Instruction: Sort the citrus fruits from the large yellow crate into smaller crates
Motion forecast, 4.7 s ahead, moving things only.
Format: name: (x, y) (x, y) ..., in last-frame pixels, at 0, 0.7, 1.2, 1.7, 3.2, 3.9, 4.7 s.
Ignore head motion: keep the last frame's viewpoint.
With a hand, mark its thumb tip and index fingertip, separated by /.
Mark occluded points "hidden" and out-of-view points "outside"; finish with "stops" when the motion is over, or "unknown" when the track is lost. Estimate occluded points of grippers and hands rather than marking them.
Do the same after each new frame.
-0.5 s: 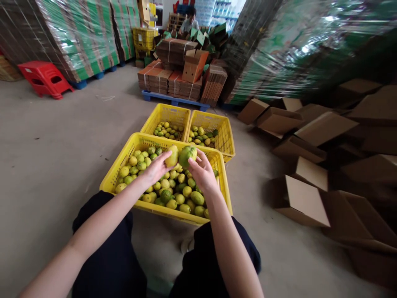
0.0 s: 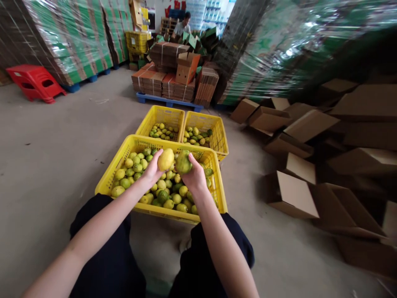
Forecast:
yellow-green lemon: (184, 161) (193, 161) (190, 157) (189, 158) (236, 177) (200, 157) hidden
left hand: (162, 150)/(167, 151) (160, 147)/(169, 142) (164, 144)/(171, 136) (166, 146)/(171, 137) (154, 152)/(152, 155) (138, 191)/(138, 191) (138, 193)/(138, 186)
right hand: (187, 153)/(184, 152) (201, 151)/(190, 144) (204, 150)/(197, 141) (202, 150)/(195, 144) (243, 172)/(240, 166) (202, 152)/(200, 154) (197, 200)/(197, 193)

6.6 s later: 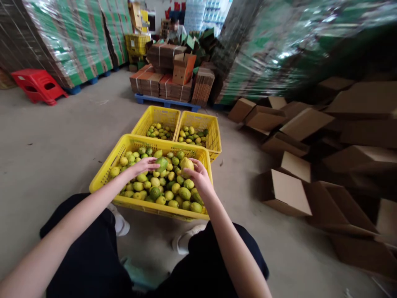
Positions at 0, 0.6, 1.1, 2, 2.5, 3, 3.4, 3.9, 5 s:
large green lemon with a scar: (161, 164) (163, 153) (163, 152) (163, 153) (163, 152) (158, 144) (144, 140) (155, 142) (155, 144)
oblong yellow lemon: (187, 166) (191, 155) (182, 158) (179, 158) (175, 159) (172, 154) (171, 156) (175, 159) (176, 148)
left hand: (162, 167)/(161, 161) (166, 164)/(166, 144) (165, 163)/(166, 142) (160, 160)/(166, 144) (163, 143)/(167, 152) (154, 142)/(159, 141) (139, 128)/(149, 135) (149, 136)/(158, 136) (149, 135)/(158, 135)
right hand: (186, 168)/(189, 160) (182, 162)/(194, 151) (176, 163)/(187, 152) (176, 163)/(184, 154) (176, 151)/(173, 154) (177, 149)/(172, 149) (179, 147)/(166, 148) (180, 144)/(170, 151) (182, 145)/(177, 145)

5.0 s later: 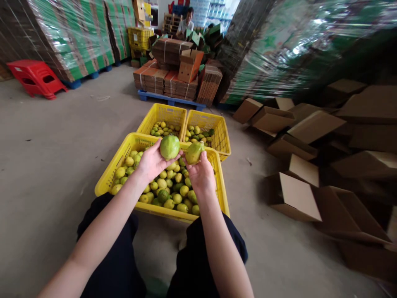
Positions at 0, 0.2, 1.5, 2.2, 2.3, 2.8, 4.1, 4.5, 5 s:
large green lemon with a scar: (169, 147) (166, 147) (170, 151) (186, 153) (192, 156) (203, 166) (200, 158) (199, 158) (196, 164)
oblong yellow lemon: (194, 152) (191, 155) (195, 160) (189, 161) (188, 161) (184, 162) (180, 155) (180, 155) (180, 158)
left hand: (163, 137)/(172, 137) (167, 136)/(172, 141) (167, 135)/(176, 145) (192, 157)/(186, 148) (189, 154)/(190, 151) (190, 173)/(189, 155) (182, 160)/(189, 150) (181, 159)/(190, 150) (182, 148)/(184, 158)
right hand: (203, 150)/(194, 149) (202, 148)/(188, 150) (202, 150)/(194, 150) (190, 157)/(193, 149) (188, 157)/(193, 150) (217, 155)/(191, 158) (190, 163)/(204, 148) (191, 164)/(203, 149) (202, 150)/(191, 159)

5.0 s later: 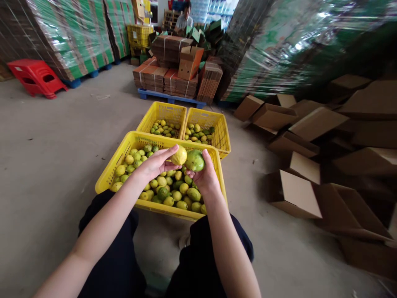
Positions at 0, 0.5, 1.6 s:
left hand: (180, 145)/(182, 155) (181, 156)/(178, 143) (172, 138)/(185, 143)
right hand: (200, 147)/(189, 156) (200, 152)/(199, 149) (211, 149)/(200, 147)

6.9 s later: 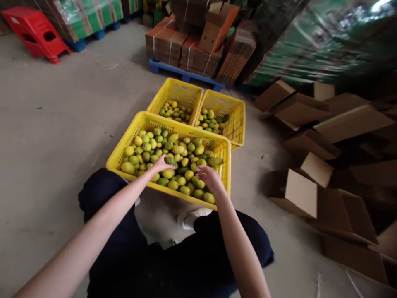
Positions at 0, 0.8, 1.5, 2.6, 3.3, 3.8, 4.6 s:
bumpy dark green lemon: (170, 161) (175, 140) (166, 140) (193, 149) (190, 157) (187, 153) (188, 147)
large pale yellow lemon: hidden hidden (170, 164) (214, 157) (211, 162) (207, 162) (210, 156)
left hand: (175, 165)/(170, 159) (175, 133)/(178, 144) (167, 132)/(171, 139) (200, 160)/(198, 140) (192, 145)/(195, 156) (182, 142)/(188, 144) (186, 134)/(194, 137)
right hand: (201, 167)/(202, 166) (162, 159)/(165, 160) (172, 165)/(176, 165) (202, 162)/(222, 148) (218, 147)/(208, 153) (218, 150)/(209, 150) (220, 148)/(209, 146)

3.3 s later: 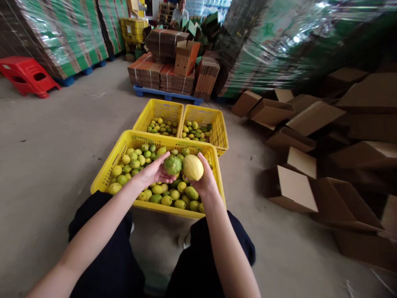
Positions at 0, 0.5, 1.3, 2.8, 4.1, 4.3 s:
bumpy dark green lemon: (172, 166) (169, 162) (170, 156) (165, 156) (173, 154) (171, 152)
large pale yellow lemon: (192, 167) (190, 168) (192, 162) (191, 166) (195, 158) (192, 156)
left hand: (172, 153)/(178, 164) (162, 152)/(169, 153) (166, 144)/(173, 146) (158, 151)/(168, 148) (170, 161)/(165, 142) (166, 151)/(166, 139)
right hand: (196, 151)/(189, 159) (197, 155)/(190, 157) (199, 153)/(189, 152) (199, 162)/(193, 158) (187, 169)/(204, 152) (189, 167)/(199, 150)

